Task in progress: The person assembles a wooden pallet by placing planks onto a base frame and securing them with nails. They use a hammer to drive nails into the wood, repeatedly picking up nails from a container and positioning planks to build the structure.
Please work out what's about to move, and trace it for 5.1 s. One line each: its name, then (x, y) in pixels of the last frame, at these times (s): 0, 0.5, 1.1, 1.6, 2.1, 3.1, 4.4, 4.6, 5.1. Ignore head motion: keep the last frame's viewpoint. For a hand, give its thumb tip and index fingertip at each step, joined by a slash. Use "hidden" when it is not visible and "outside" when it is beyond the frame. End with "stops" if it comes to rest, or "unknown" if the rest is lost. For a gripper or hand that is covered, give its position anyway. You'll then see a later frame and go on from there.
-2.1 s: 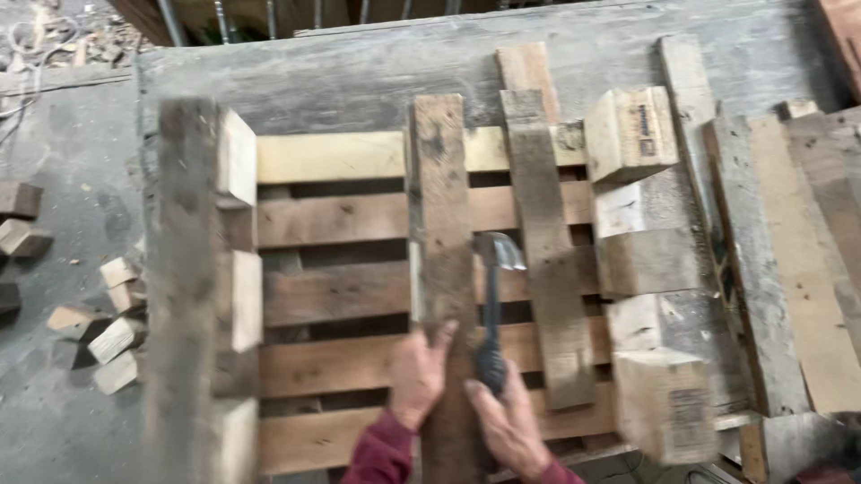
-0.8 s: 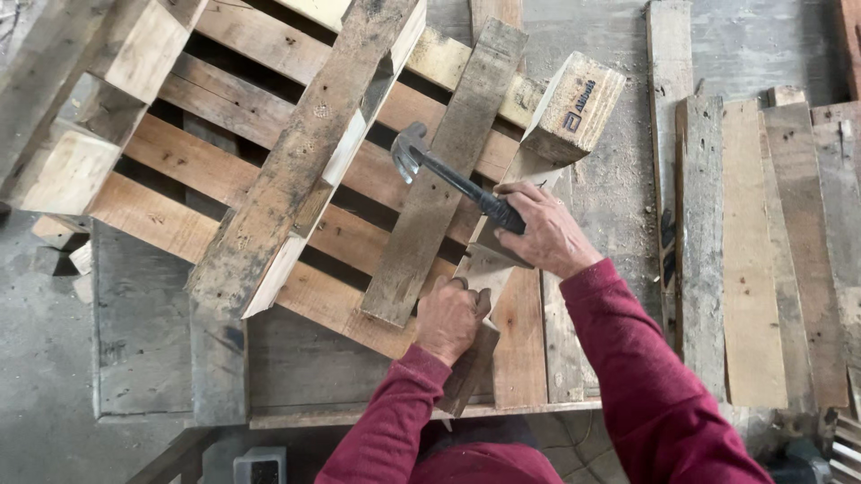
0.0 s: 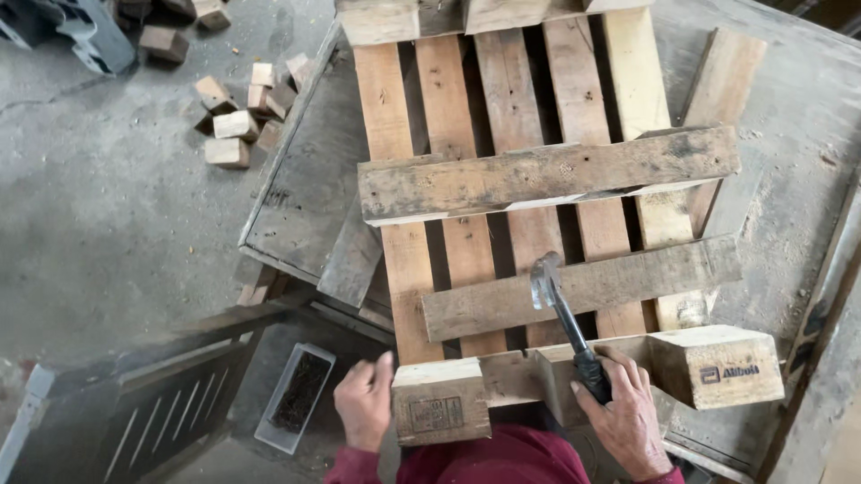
wooden pallet: (538, 202) (524, 211) (521, 202) (524, 208) (499, 192) (509, 180) (532, 196) (537, 197) (542, 203)
claw hammer: (568, 323) (421, 323) (405, 301) (387, 265) (431, 261) stops
left hand: (385, 358)/(382, 382) (342, 366)/(366, 364) (303, 334)/(324, 332) (241, 278)/(243, 289) (443, 136)/(448, 151) (459, 123)/(457, 125) (347, 328)/(351, 328) (295, 306)/(298, 302) (317, 280)/(319, 277)
right hand: (573, 386)/(593, 355) (471, 350)/(463, 317) (450, 317)/(449, 294) (423, 301)/(429, 275) (592, 150)/(611, 152) (611, 141)/(621, 168) (485, 322)/(480, 309) (487, 324)/(485, 312) (501, 320)/(498, 315)

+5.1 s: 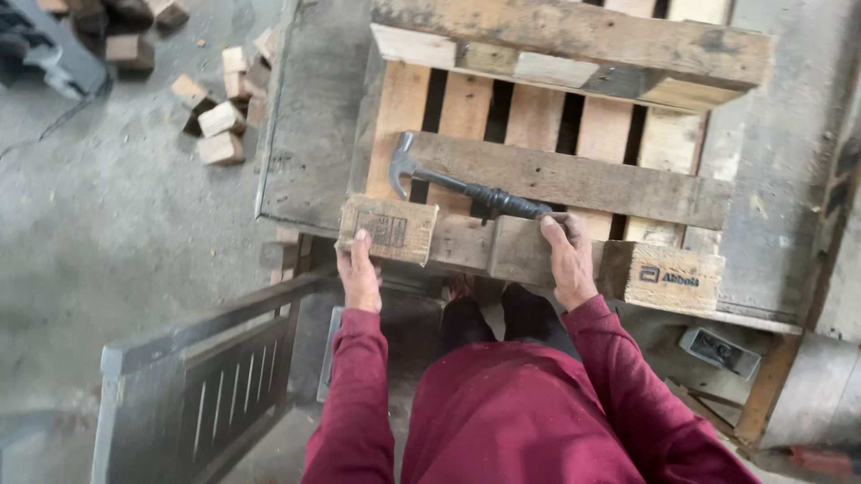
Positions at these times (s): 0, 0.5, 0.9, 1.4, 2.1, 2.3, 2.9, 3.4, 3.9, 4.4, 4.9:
wooden pallet: (545, 121) (532, 133) stops
claw hammer: (464, 188) (449, 185) (440, 163) (486, 309) (466, 297) (453, 389) (498, 325) (478, 307) (453, 322) (448, 315) (445, 320)
left hand: (361, 238)/(359, 238) (373, 241)/(345, 225) (363, 197)/(368, 190) (364, 190)/(365, 177) (388, 192)/(391, 182) (388, 191)/(392, 180) (390, 196)/(392, 186) (389, 192)/(391, 184) (388, 192)/(391, 186) (387, 189)/(390, 182) (380, 192)/(386, 187)
right hand: (547, 225)/(542, 223) (480, 199)/(491, 177) (464, 178)/(476, 172) (491, 363)/(498, 350) (478, 337)/(495, 333) (473, 385)/(479, 366) (479, 345)/(474, 351) (478, 330)/(469, 348) (457, 336)/(437, 361) stops

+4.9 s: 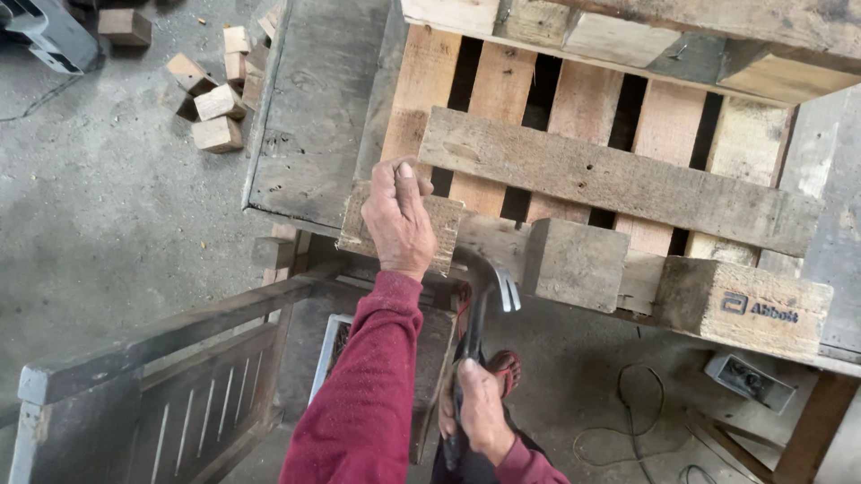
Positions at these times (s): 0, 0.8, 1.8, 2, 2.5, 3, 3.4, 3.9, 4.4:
claw hammer: (472, 336) (471, 339) (615, 403) (613, 367) (664, 375) (654, 380) (659, 333) (647, 198) (646, 104)
loose grey-brown plank: (619, 181) (619, 181) (619, 181) (619, 181) (619, 181) (619, 181) (619, 181) (619, 181) (590, 151)
left hand: (404, 165)/(413, 160) (409, 161)/(413, 162) (601, 193)/(597, 192) (600, 188)/(595, 194) (605, 198)/(597, 202) (597, 202)/(602, 194) (622, 235)/(622, 242) (577, 225)/(578, 231) (647, 141)/(634, 143)
right hand: (479, 360)/(461, 383) (473, 364)/(452, 392) (628, 429)/(658, 419) (617, 411)/(632, 415) (655, 419)/(635, 431) (638, 404)/(615, 421) (646, 368)/(649, 377) (685, 251)/(703, 241) (661, 136)/(662, 103)

